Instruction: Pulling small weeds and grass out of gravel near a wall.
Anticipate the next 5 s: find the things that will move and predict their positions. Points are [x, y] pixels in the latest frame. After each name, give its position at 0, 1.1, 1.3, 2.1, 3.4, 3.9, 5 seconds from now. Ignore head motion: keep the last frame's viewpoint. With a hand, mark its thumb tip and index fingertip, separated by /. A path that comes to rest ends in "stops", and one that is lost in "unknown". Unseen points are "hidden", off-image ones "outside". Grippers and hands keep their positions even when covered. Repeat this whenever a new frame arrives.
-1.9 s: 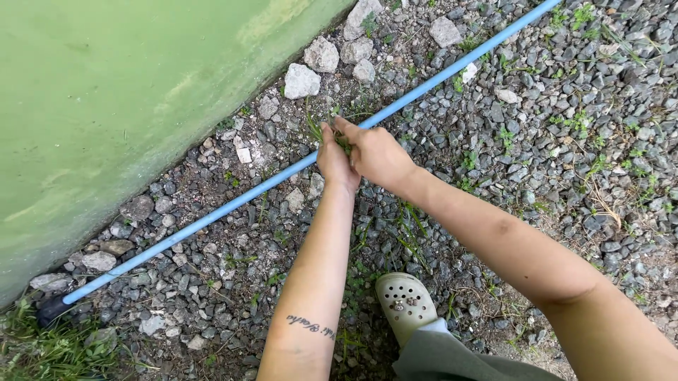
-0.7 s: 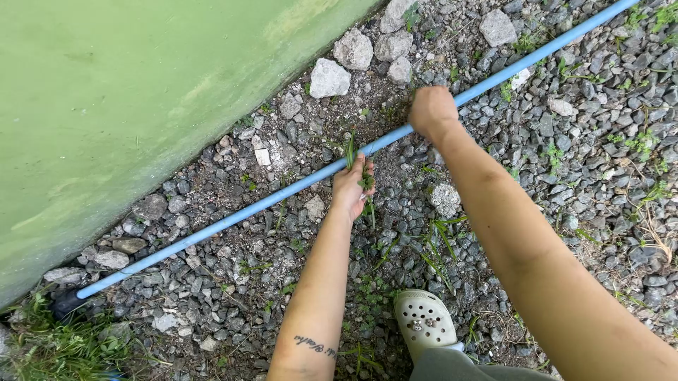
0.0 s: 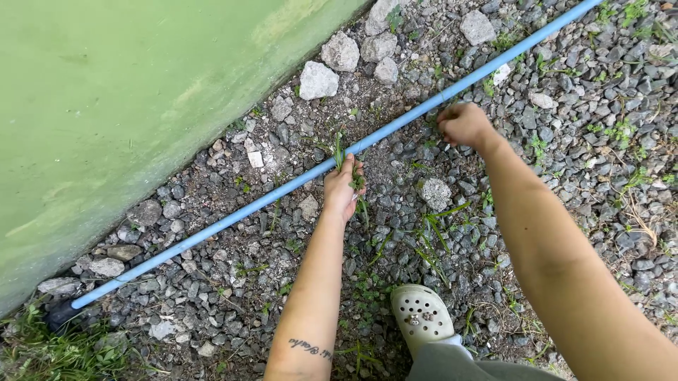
bunch of green grass and weeds: [349, 169] [347, 151] [355, 137] [412, 96] [389, 142] stops
left hand: [348, 156]/[360, 166] [347, 133]/[360, 147] [357, 118]/[369, 133] [413, 75]/[428, 89] [395, 131]/[403, 145] [400, 131]/[407, 146] [393, 126]/[405, 137]
right hand: [441, 126]/[439, 124] [432, 114]/[437, 118] [434, 121]/[440, 121] [436, 148]/[435, 143] [416, 166]/[419, 155] [416, 162]/[420, 153] [433, 154]/[427, 150]

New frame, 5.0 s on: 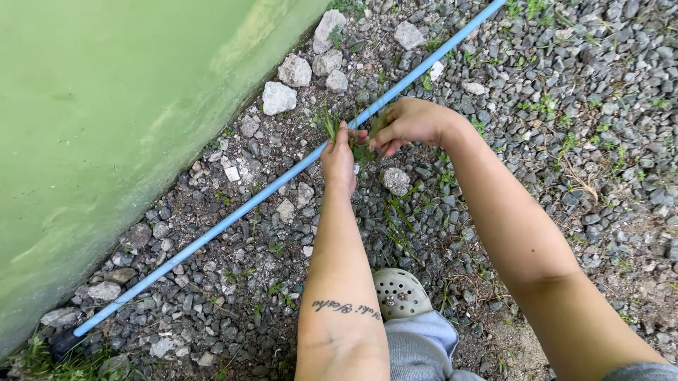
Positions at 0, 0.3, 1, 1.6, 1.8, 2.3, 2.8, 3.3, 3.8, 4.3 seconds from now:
bunch of green grass and weeds: [343, 135] [362, 122] [364, 126] [366, 131] [370, 132] [377, 134] [380, 134] [381, 132] [402, 131] [407, 137]
small leafy green weed: [479, 127] [479, 127] [479, 127] [479, 127] [479, 127] [479, 127] [479, 127] [479, 127] [479, 127] [474, 145]
left hand: [342, 123]/[356, 133] [355, 107]/[380, 120] [381, 118]/[383, 133] [381, 128]/[384, 144] [386, 127]/[389, 142] [394, 129]/[396, 145] [395, 129]/[398, 146] [394, 124]/[399, 141] [416, 122]/[416, 144] [423, 131]/[421, 154]
right hand: [377, 143]/[373, 141] [375, 144]/[375, 142] [421, 133]/[422, 121] [426, 113]/[430, 105] [426, 138]/[421, 129] [421, 141]/[417, 138] [421, 138]/[419, 135] [421, 146]/[420, 149] [464, 136]/[479, 124] [463, 161]/[466, 149]

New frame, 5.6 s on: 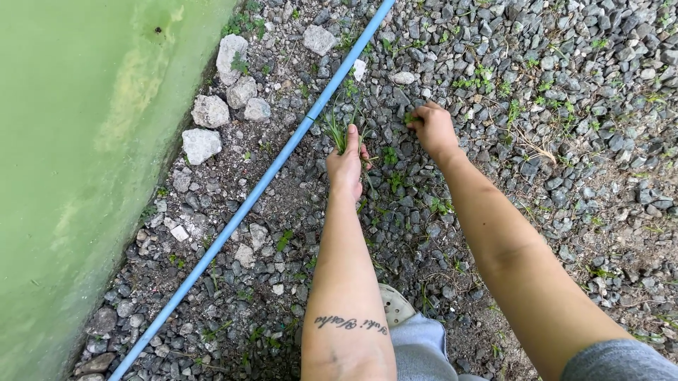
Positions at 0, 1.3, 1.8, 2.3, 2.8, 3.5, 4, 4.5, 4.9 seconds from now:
bunch of green grass and weeds: [343, 138] [329, 139] [318, 140] [316, 140] [318, 139] [319, 139] [318, 140] [319, 147] [326, 150]
small leafy green weed: [410, 119] [395, 148] hidden hidden hidden hidden hidden hidden hidden
left hand: [353, 127]/[361, 147] [339, 127]/[348, 147] [327, 126]/[338, 147] [324, 126]/[337, 146] [327, 127]/[339, 146] [327, 127]/[339, 146] [325, 128]/[338, 145] [328, 137]/[340, 154] [335, 142]/[347, 159]
right hand: [412, 124]/[413, 116] [398, 161]/[389, 139] [401, 136]/[393, 134] [396, 139]/[393, 135] [395, 132]/[398, 130] [396, 138]/[398, 139] [387, 144]/[389, 141] [372, 102]/[374, 101] [361, 101]/[375, 84]

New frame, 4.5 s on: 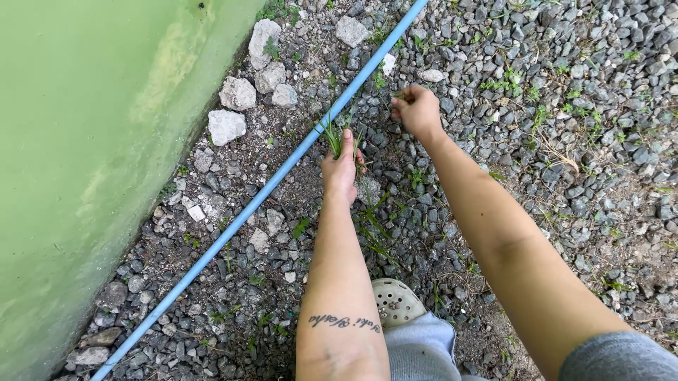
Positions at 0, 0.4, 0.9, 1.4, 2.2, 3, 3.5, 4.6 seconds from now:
bunch of green grass and weeds: [338, 141] [344, 144] [353, 141] [353, 141] [340, 142] [303, 147] [246, 146] [144, 299]
small light-green weed sprig: [379, 79] [379, 79] [377, 67] [378, 65] [390, 85] [352, 73] [161, 191] outside
left hand: [348, 132]/[358, 150] [354, 137]/[364, 155] [364, 133]/[372, 152] [363, 132]/[371, 152] [349, 134]/[361, 148] [309, 136]/[322, 147] [255, 136]/[275, 144] [148, 290]/[179, 288]
right hand: [394, 100]/[396, 100] [383, 99]/[398, 82] [386, 82]/[380, 71] [382, 77]/[380, 73] [393, 87]/[393, 83] [368, 72]/[364, 70] [265, 100]/[263, 97] [150, 246]/[152, 237]

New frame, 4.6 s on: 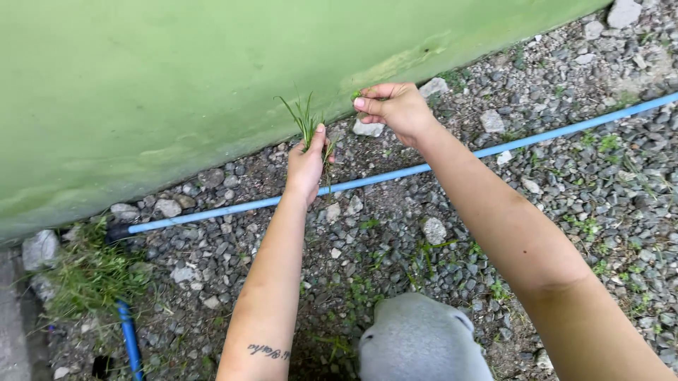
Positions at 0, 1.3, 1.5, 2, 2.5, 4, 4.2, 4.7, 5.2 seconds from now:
bunch of green grass and weeds: [310, 131] [221, 166] [209, 169] [179, 187] [128, 217] hidden hidden hidden hidden
left hand: [321, 126]/[328, 143] [222, 150]/[246, 159] [218, 161]/[236, 166] [184, 179]/[199, 174] [141, 205]/[143, 206] [285, 164]/[287, 160] [323, 168]/[324, 164] [380, 197]/[381, 193] [381, 224]/[381, 218]
right hand: [358, 101]/[359, 99] [232, 182]/[233, 177] [225, 184]/[221, 173] [199, 179]/[183, 131] [187, 202]/[171, 160] [365, 189]/[365, 171] [394, 199]/[393, 178] [441, 226]/[440, 207] [433, 233]/[433, 219]

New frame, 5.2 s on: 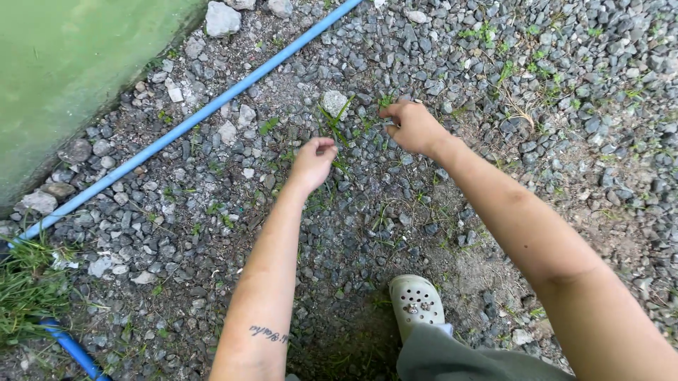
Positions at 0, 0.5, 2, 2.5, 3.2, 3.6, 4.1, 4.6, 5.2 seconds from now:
small leafy green weed: [386, 103] [386, 103] [386, 103] [386, 103] [386, 103] [386, 103] [373, 96] [370, 85] [367, 81]
left hand: [335, 149]/[332, 143] [351, 169]/[328, 147] [345, 184]/[320, 153] stops
right hand: [388, 130]/[381, 115] [368, 141]/[375, 117] [360, 124]/[366, 123] [378, 115]/[376, 117] [386, 116]/[388, 103] [383, 110]/[387, 105] [389, 107]/[391, 107] [368, 111]/[379, 88] [378, 102]/[381, 94]

